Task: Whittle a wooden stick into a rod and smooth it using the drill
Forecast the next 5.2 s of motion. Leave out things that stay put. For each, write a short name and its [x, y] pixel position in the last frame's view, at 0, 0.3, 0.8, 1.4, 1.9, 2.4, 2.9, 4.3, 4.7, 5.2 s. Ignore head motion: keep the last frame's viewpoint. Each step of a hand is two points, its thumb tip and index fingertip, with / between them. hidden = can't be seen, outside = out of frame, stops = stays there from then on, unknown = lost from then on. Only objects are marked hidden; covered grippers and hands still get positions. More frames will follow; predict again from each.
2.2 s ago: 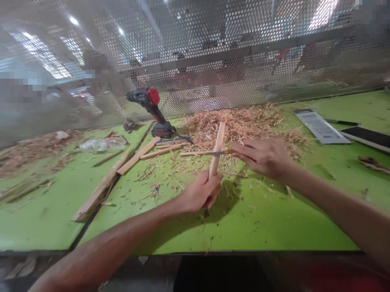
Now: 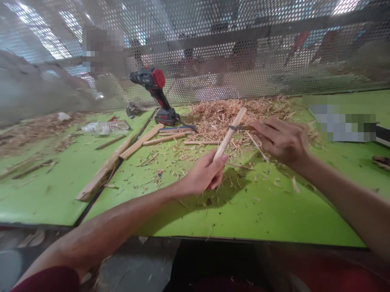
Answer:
flat pale wooden stick: [224, 144] [226, 143] [223, 143] [234, 149] [224, 144] [234, 150] [222, 140] [225, 144] [222, 138] [221, 137]
small carving knife: [244, 127] [294, 98] [228, 145] [280, 105] [232, 142] [259, 118] [228, 143] [253, 120] [226, 147] [232, 139]
left hand: [229, 156]/[220, 165] [228, 157]/[218, 170] [223, 151]/[216, 172] [233, 161]/[223, 180] [227, 154]/[219, 172] [233, 162]/[222, 180] [221, 145]/[216, 167] [231, 156]/[219, 167] [228, 154]/[220, 159] [225, 151]/[217, 159]
right hand: [250, 130]/[246, 126] [291, 103]/[288, 100] [236, 148]/[232, 145] [280, 111]/[274, 114] [239, 145]/[232, 145] [263, 124]/[256, 124] [236, 148]/[227, 145] [255, 128]/[246, 126] [235, 151]/[226, 147] [240, 142]/[231, 141]

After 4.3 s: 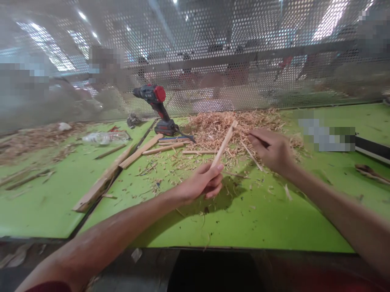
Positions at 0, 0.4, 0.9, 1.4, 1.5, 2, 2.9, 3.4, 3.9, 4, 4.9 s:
small carving knife: [245, 131] [222, 156] [227, 149] [247, 129] [247, 129] [264, 122] [223, 152] [233, 143] [243, 134] [230, 147] [222, 157]
right hand: [247, 139]/[239, 137] [230, 160]/[222, 156] [234, 152]/[227, 150] [252, 133]/[247, 131] [252, 134]/[247, 131] [263, 127]/[258, 125] [230, 155]/[223, 153] [241, 144]/[233, 144] [247, 139]/[240, 140] [235, 149]/[228, 151] [228, 157]/[227, 153]

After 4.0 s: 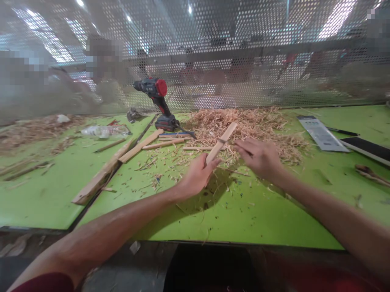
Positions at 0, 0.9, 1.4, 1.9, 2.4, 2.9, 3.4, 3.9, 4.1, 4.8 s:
flat pale wooden stick: [218, 148] [219, 147] [227, 149] [218, 145] [219, 145] [219, 150] [225, 152] [218, 148] [217, 147] [229, 157]
small carving knife: [232, 144] [223, 154] [266, 120] [219, 154] [222, 154] [232, 142] [273, 121] [221, 159] [222, 158] [256, 132]
left hand: [222, 159]/[213, 166] [225, 156]/[214, 166] [229, 165]/[218, 175] [224, 154]/[216, 167] [227, 156]/[218, 166] [224, 159]/[214, 170] [229, 163]/[215, 176] [225, 159]/[215, 170] [223, 159]/[215, 171] [230, 173]/[223, 177]
right hand: [236, 147]/[229, 148] [230, 154]/[228, 150] [269, 123]/[265, 126] [227, 159]/[223, 154] [228, 157]/[226, 153] [237, 146]/[235, 144] [271, 121]/[267, 130] [227, 160]/[224, 157] [227, 160]/[224, 157] [256, 132]/[253, 137]

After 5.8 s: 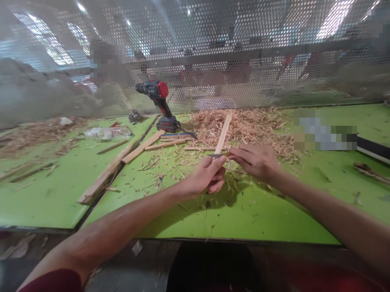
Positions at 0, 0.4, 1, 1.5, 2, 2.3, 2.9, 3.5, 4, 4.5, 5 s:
flat pale wooden stick: [219, 147] [220, 147] [223, 151] [226, 152] [225, 154] [226, 148] [220, 146] [220, 147] [223, 148] [219, 150] [219, 148]
small carving knife: [229, 148] [226, 152] [237, 138] [278, 120] [242, 140] [237, 141] [222, 156] [226, 150] [262, 123] [233, 143] [278, 116]
left hand: [229, 157]/[226, 169] [229, 157]/[222, 168] [229, 162]/[218, 174] [230, 167]/[221, 178] [228, 163]/[220, 169] [232, 165]/[223, 169] [226, 159]/[216, 175] [224, 158]/[216, 168] [225, 163]/[218, 171] [223, 161]/[217, 171] [223, 159]/[216, 169]

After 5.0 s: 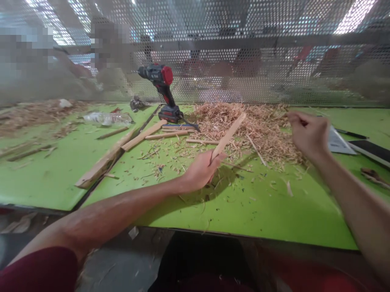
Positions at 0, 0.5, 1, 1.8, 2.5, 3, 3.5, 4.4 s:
small carving knife: [289, 114] [226, 146] [239, 136] [228, 148] [249, 134] [229, 145] [243, 138] [224, 152]
right hand: [284, 116]/[277, 117] [233, 152]/[227, 148] [243, 141]/[239, 140] [231, 153]/[226, 151] [250, 135]/[242, 136] [234, 149]/[230, 146] [245, 141]/[240, 140] [228, 155]/[222, 152]

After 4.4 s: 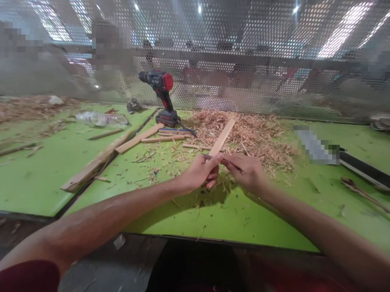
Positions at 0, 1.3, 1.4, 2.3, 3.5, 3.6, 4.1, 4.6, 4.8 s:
flat pale wooden stick: [217, 147] [222, 148] [222, 147] [224, 150] [227, 152] [227, 152] [223, 151] [225, 156] [212, 159]
small carving knife: [219, 158] [223, 155] [223, 155] [232, 142] [284, 125] [281, 123] [237, 142] [261, 134] [271, 125]
left hand: [226, 156]/[212, 172] [229, 158]/[215, 176] [229, 158]/[217, 175] [230, 159]/[214, 176] [228, 167]/[213, 184] [228, 164]/[213, 180] [226, 162]/[215, 173] [225, 173]/[210, 187] [214, 178]/[195, 199]
right hand: [223, 161]/[217, 158] [227, 158]/[227, 154] [227, 158]/[227, 154] [236, 145]/[233, 142] [280, 124]/[270, 128] [280, 122]/[271, 125] [243, 145]/[235, 144] [260, 135]/[253, 140] [268, 125]/[262, 131]

